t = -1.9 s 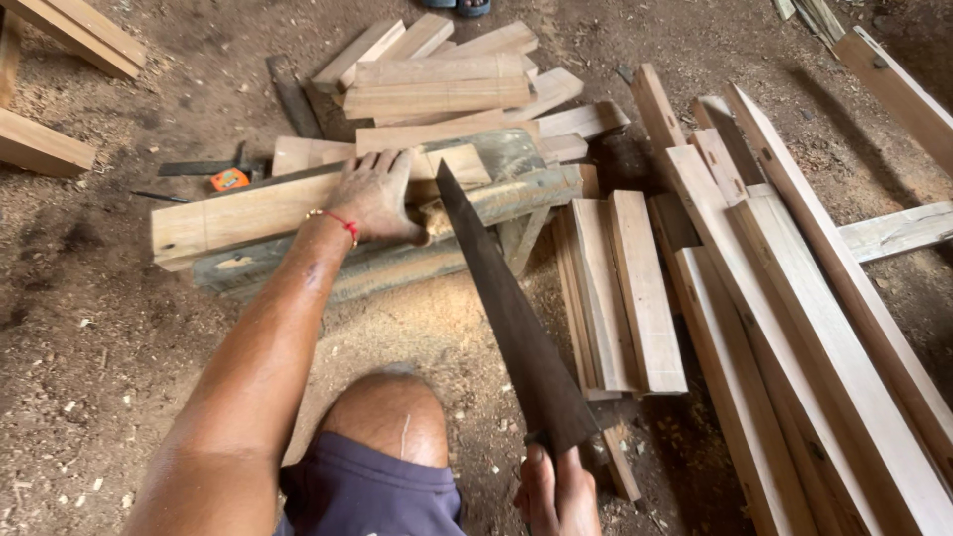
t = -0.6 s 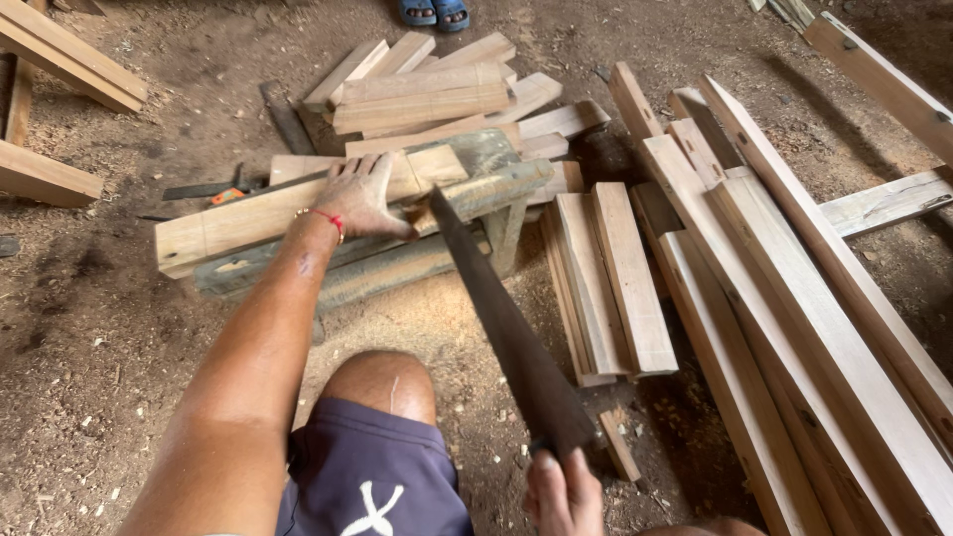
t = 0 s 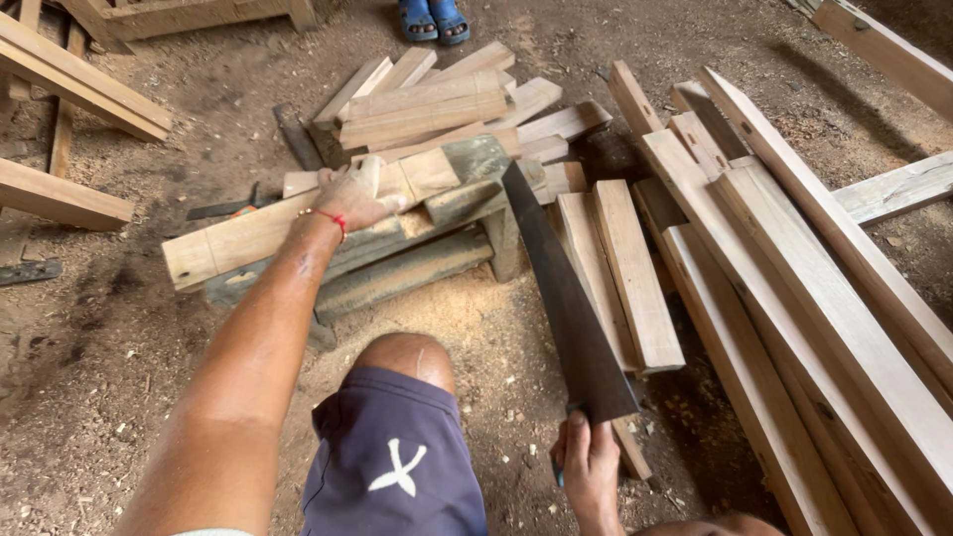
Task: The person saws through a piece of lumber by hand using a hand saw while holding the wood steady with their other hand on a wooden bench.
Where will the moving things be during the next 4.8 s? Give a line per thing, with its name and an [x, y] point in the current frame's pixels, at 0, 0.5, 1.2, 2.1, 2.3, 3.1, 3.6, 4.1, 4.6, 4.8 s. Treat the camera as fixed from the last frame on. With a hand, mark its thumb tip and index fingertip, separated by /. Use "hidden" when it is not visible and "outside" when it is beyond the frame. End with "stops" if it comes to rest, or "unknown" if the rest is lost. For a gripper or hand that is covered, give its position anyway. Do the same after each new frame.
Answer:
hand saw with blue handle: [570, 316] [550, 310] [541, 313] [571, 328] [628, 330] [698, 330] [570, 340] [551, 381] [550, 392] [550, 392]
short pale plank with pencil marks: [310, 217] [301, 228] [304, 222] [282, 230] [283, 221] [476, 129] stops
left hand: [404, 205]/[380, 166] [399, 215]/[386, 172] [340, 238]/[327, 215] [332, 240]/[302, 201] [338, 236]/[304, 192] [414, 229]/[397, 174] [351, 226]/[339, 217] [367, 239]/[362, 202] [385, 261]/[370, 204] [385, 261]/[370, 205]
right hand: [581, 416]/[566, 421] [563, 408]/[552, 403] [544, 401]/[545, 385] [602, 415]/[602, 395] [618, 407]/[623, 389] [664, 400]/[660, 399] [584, 418]/[612, 386] [585, 453]/[595, 437] [628, 371]/[681, 355] [629, 371]/[668, 354]

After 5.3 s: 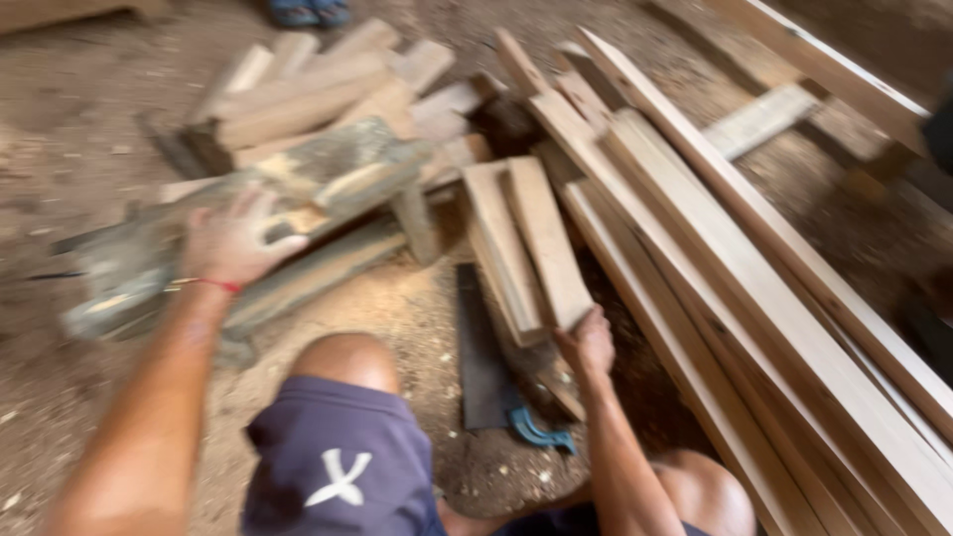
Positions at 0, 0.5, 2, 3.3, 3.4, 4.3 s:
hand saw with blue handle: [481, 357] [481, 357] [481, 357] [503, 310] [524, 286] [446, 264]
short tan wooden plank: [548, 241] [541, 200] [213, 205] [198, 232] [199, 230] [216, 225]
left hand: [304, 241]/[268, 193] [305, 249]/[261, 188] [237, 213]/[212, 177] [300, 252]/[262, 166] [306, 235]/[263, 167] [322, 232]/[299, 179]
right hand: [552, 333]/[591, 311] [548, 307]/[545, 300] [502, 384]/[508, 363] [533, 383]/[539, 385] [549, 377]/[549, 372] [470, 360]/[453, 361]

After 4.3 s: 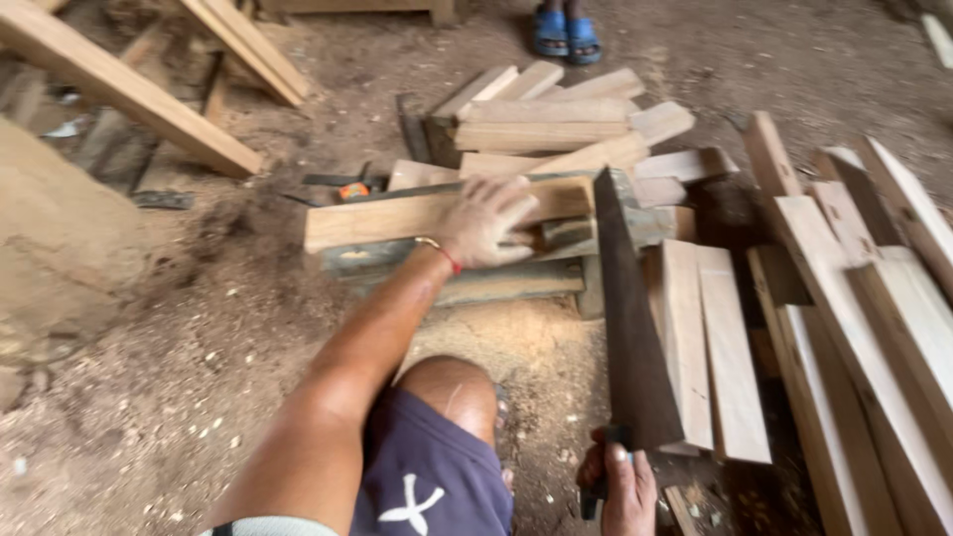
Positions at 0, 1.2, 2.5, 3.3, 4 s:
hand saw with blue handle: [633, 335] [666, 349] [645, 338] [581, 286] [560, 266]
short tan wooden plank: [447, 211] [432, 189] [446, 204] [439, 212] [434, 217]
left hand: [528, 253]/[529, 198] [511, 175]/[507, 168] [530, 215]/[520, 168] [513, 266]/[507, 180] [511, 263]/[500, 183]
right hand: [620, 445]/[597, 433] [635, 470]/[614, 466] [616, 442]/[605, 440] [593, 404]/[571, 396] [571, 384]/[552, 382]

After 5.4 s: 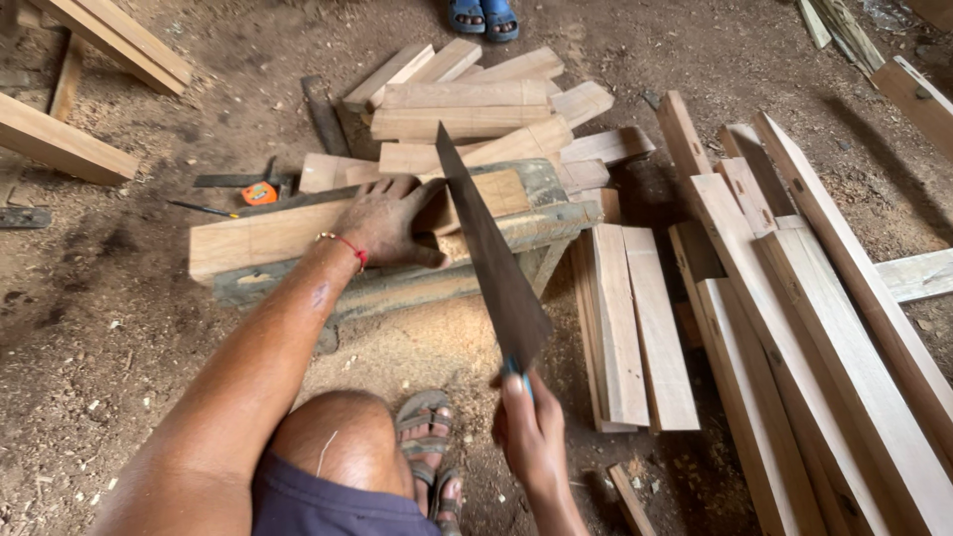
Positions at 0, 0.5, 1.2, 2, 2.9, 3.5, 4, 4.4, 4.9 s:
hand saw with blue handle: [496, 268] [506, 307] [496, 260] [522, 336] [519, 328] [526, 346] [504, 287] [480, 223] [523, 342]
left hand: [445, 271]/[438, 179] [449, 271]/[420, 178] [432, 276]/[420, 180] [433, 279]/[421, 190] [435, 278]/[422, 188] [438, 279]/[424, 183] [435, 275]/[419, 183] [436, 276]/[419, 185] [438, 276]/[427, 184]
right hand: [514, 378]/[494, 390] [522, 430]/[505, 440] [513, 377]/[513, 366] [527, 443]/[544, 415] [541, 464]/[550, 428] [542, 488]/[544, 465] [517, 408]/[516, 396] [491, 319]/[497, 309] [541, 482]/[550, 446]

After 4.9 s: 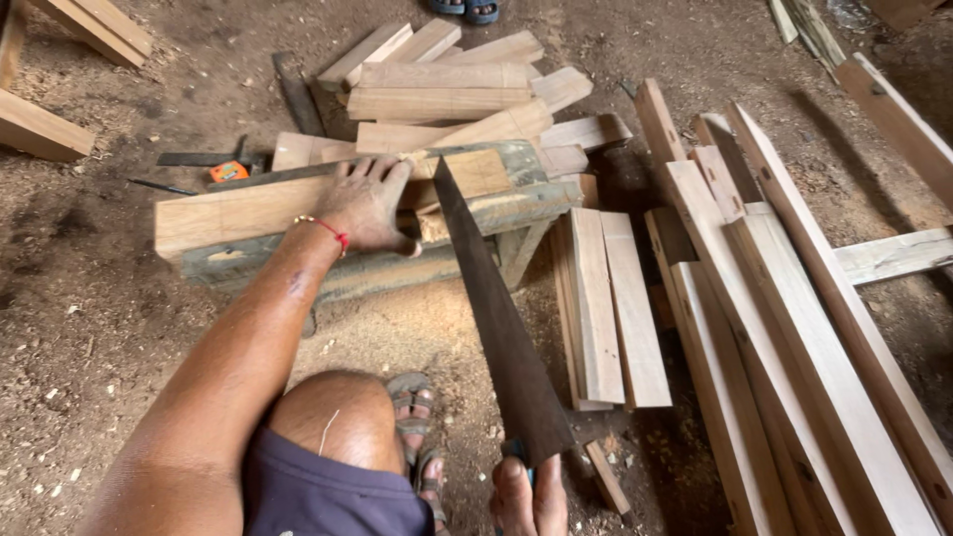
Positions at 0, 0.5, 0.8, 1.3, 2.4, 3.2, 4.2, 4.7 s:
hand saw with blue handle: [502, 328] [467, 213] [506, 334] [504, 332] [465, 203] [499, 325] [490, 301] [504, 342]
right hand: [516, 466]/[525, 431] [477, 325]/[487, 309] [527, 452]/[527, 431] [508, 466]/[513, 443] [470, 310]/[487, 295] [504, 455]/[505, 445] [502, 420]/[500, 414] [509, 472]/[516, 448]

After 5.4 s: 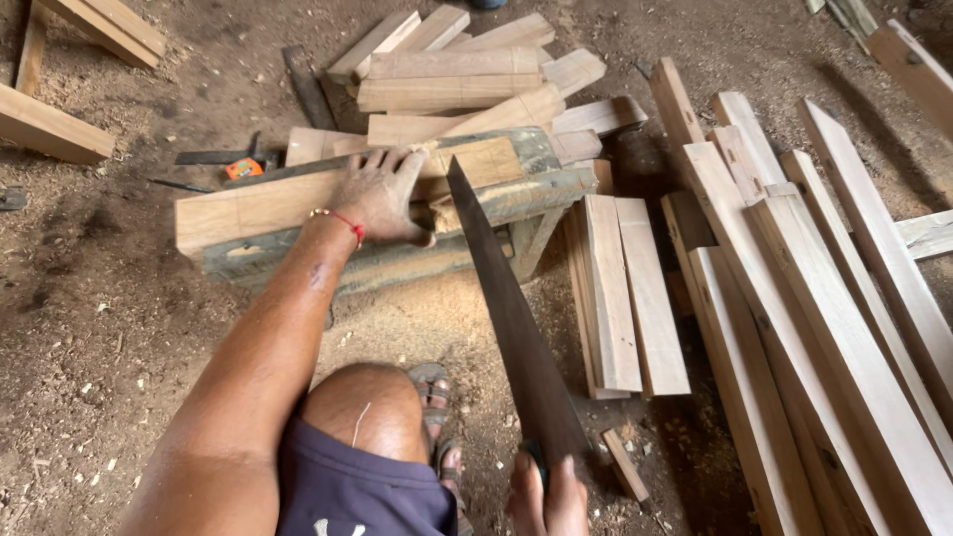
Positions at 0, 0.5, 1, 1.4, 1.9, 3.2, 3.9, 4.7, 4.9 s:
hand saw with blue handle: [518, 331] [507, 310] [482, 228] [515, 333] [487, 253] [586, 319] [566, 307] [567, 289] [576, 287]
short tan wooden plank: [350, 194] [343, 190] [348, 195] [344, 195] [346, 193] [343, 192] [336, 177] stops
left hand: [431, 251]/[418, 150] [426, 249]/[410, 154] [427, 251]/[410, 157] [428, 256]/[416, 157] [424, 248]/[413, 155] [428, 199]/[404, 143] [422, 197]/[394, 126] [417, 202]/[412, 156] [419, 195]/[415, 142]
right hand: [528, 452]/[524, 447] [516, 431]/[519, 409] [497, 333]/[498, 326] [524, 446]/[518, 438] [504, 362]/[505, 355] [603, 444]/[591, 435] [550, 401]/[544, 407] [539, 376]/[534, 393] [550, 377]/[547, 387]

